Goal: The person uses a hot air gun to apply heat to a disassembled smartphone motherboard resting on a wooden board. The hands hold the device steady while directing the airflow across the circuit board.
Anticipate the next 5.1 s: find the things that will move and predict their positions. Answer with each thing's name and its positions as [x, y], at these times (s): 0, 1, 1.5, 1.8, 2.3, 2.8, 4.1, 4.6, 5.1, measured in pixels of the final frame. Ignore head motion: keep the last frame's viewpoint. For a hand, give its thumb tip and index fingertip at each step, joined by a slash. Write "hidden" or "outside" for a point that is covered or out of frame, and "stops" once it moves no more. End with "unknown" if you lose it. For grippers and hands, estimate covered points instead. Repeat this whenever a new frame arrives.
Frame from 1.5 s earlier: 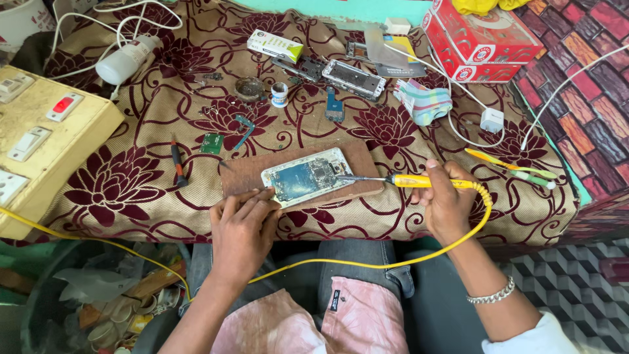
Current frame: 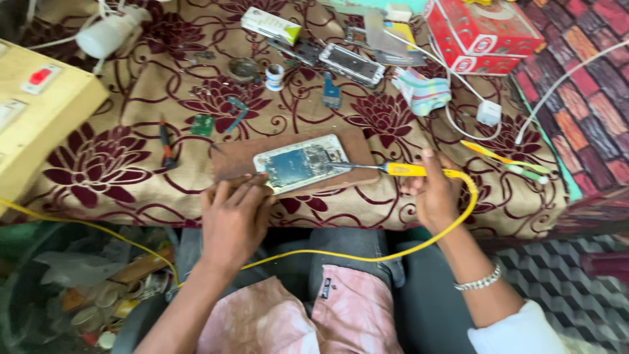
right hand: [428, 152]/[422, 166] [458, 154]/[432, 169] [432, 154]/[423, 172] [420, 159]/[415, 174] [414, 162]/[413, 176] [414, 163]/[410, 177] [423, 166]/[410, 159] stops

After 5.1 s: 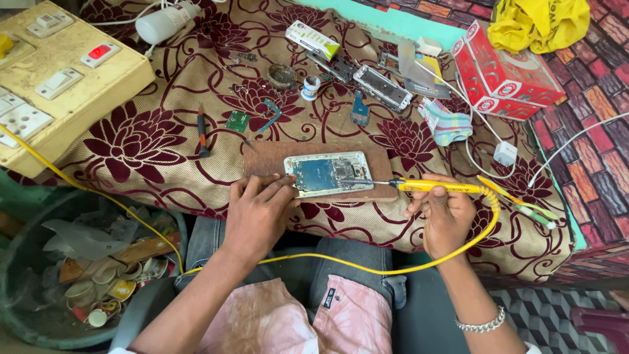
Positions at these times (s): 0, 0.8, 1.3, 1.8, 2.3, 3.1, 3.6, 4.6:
yellow soldering iron: [417, 186] [426, 178] [421, 169] [423, 171] [423, 178] [423, 181] stops
right hand: [438, 188]/[426, 179] [453, 175]/[436, 171] [448, 167]/[430, 162] [444, 169]/[428, 165] [449, 175]/[431, 171] [450, 178]/[432, 174] [451, 179]/[433, 176] [456, 177]/[435, 177]

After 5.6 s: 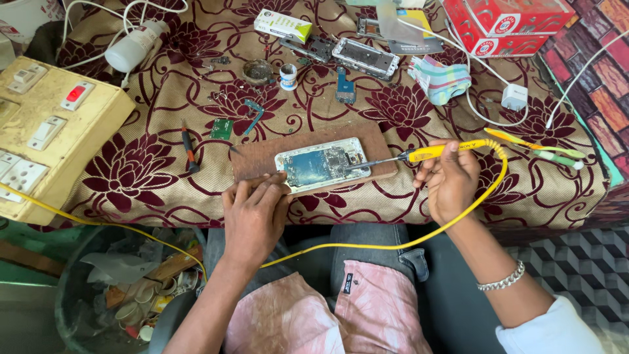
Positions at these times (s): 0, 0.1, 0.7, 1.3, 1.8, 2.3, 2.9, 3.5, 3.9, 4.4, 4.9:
right hand: [455, 141]/[434, 145] [456, 141]/[434, 147] [446, 145]/[424, 150] [445, 145]/[423, 151] [448, 145]/[424, 151] [449, 145]/[426, 150] [453, 142]/[434, 152] [449, 139]/[432, 153] [442, 141]/[425, 156] [445, 140]/[427, 153] [444, 141]/[431, 148]

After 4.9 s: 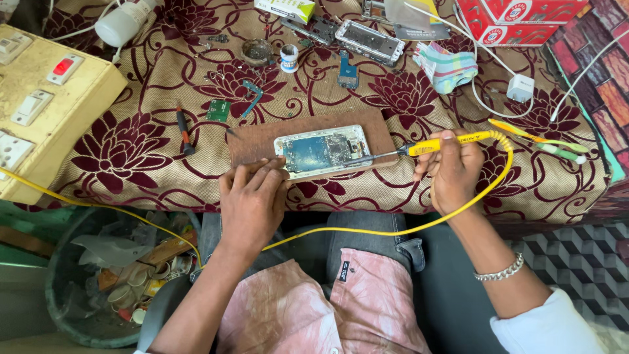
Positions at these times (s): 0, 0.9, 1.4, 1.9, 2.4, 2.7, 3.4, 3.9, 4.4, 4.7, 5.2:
right hand: [448, 132]/[434, 139] [447, 134]/[439, 147] [447, 134]/[440, 160] [435, 140]/[442, 168] [444, 135]/[439, 159] [451, 130]/[437, 153] [452, 131]/[435, 151] [449, 133]/[439, 150] [447, 136]/[443, 153] stops

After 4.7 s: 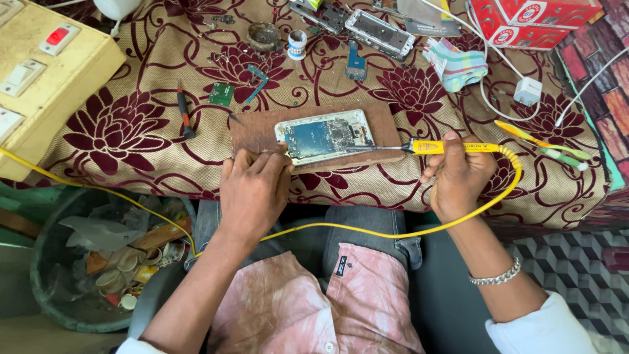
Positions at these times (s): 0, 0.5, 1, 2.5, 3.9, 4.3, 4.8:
yellow soldering iron: [429, 148] [429, 146] [428, 148] [432, 143] [416, 146] [420, 138] [417, 142]
right hand: [450, 134]/[445, 149] [449, 134]/[444, 148] [446, 135]/[444, 149] [459, 133]/[444, 149] [437, 138]/[426, 150] [450, 137]/[430, 134] [440, 138]/[428, 140]

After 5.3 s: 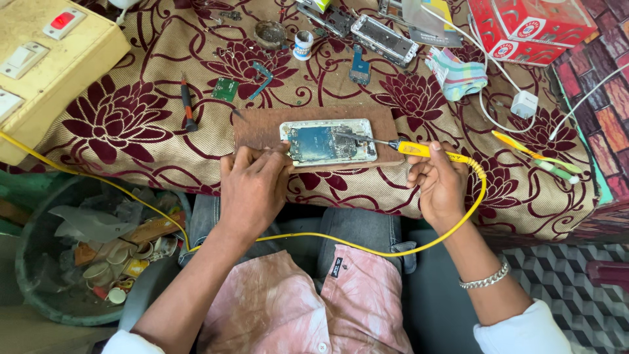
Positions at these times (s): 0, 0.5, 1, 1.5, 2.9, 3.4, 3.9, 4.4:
yellow soldering iron: [415, 149] [379, 165] [380, 166] [376, 175] [374, 174] [381, 166] stops
left hand: [290, 167]/[286, 150] [283, 176]/[288, 165] [286, 176]/[287, 164] [286, 169]/[280, 145] [279, 175]/[285, 146] stops
right hand: [437, 145]/[424, 147] [392, 169]/[389, 157] [391, 172]/[387, 159] [392, 178]/[389, 169] [385, 181]/[379, 169] [399, 169]/[392, 158] stops

